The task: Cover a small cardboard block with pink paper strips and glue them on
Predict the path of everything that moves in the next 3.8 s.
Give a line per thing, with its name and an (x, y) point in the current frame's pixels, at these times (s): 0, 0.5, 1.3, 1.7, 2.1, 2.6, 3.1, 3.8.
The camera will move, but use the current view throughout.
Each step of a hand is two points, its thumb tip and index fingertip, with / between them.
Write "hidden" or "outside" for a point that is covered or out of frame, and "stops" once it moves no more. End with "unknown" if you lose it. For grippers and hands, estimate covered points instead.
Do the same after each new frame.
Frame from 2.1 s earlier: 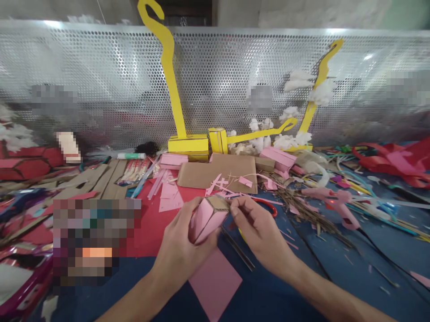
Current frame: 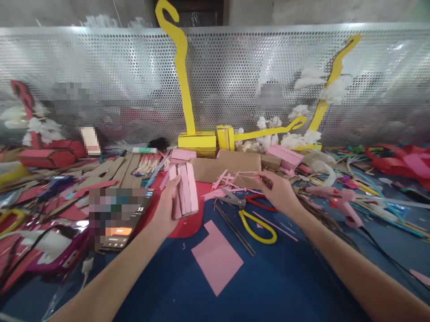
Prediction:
yellow-handled scissors: (250, 219) (250, 219) (241, 214) (239, 208) (240, 208) (240, 209) (233, 210) (242, 215)
notched pink paper sheet: (217, 259) (216, 261) (200, 194) (194, 193) (195, 192) (193, 191) (201, 206) (199, 211)
left hand: (183, 176)/(189, 176) (189, 181)/(187, 175) (200, 192)/(201, 196) (194, 186)/(195, 196) (190, 183)/(193, 181) (187, 183)/(191, 181) (197, 193)/(199, 191) (199, 195)/(203, 198)
right hand: (256, 180)/(253, 179) (211, 230)/(209, 228) (227, 212)/(228, 208) (231, 223)/(230, 223) (234, 225)/(233, 227) (237, 221)/(234, 224) (231, 207)/(218, 196) (232, 218)/(213, 201)

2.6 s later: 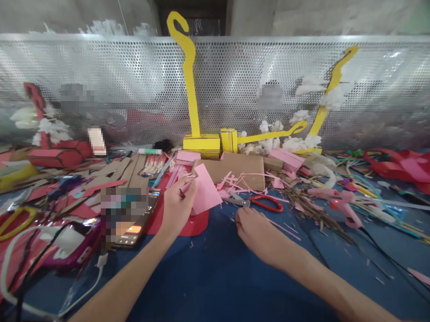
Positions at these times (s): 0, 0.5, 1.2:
notched pink paper sheet: (204, 191) (211, 205) (210, 209)
left hand: (196, 183)/(199, 182) (205, 193)/(207, 191) (207, 195)/(210, 199)
right hand: (243, 221)/(240, 224) (239, 207)/(226, 196) (238, 218)/(220, 201)

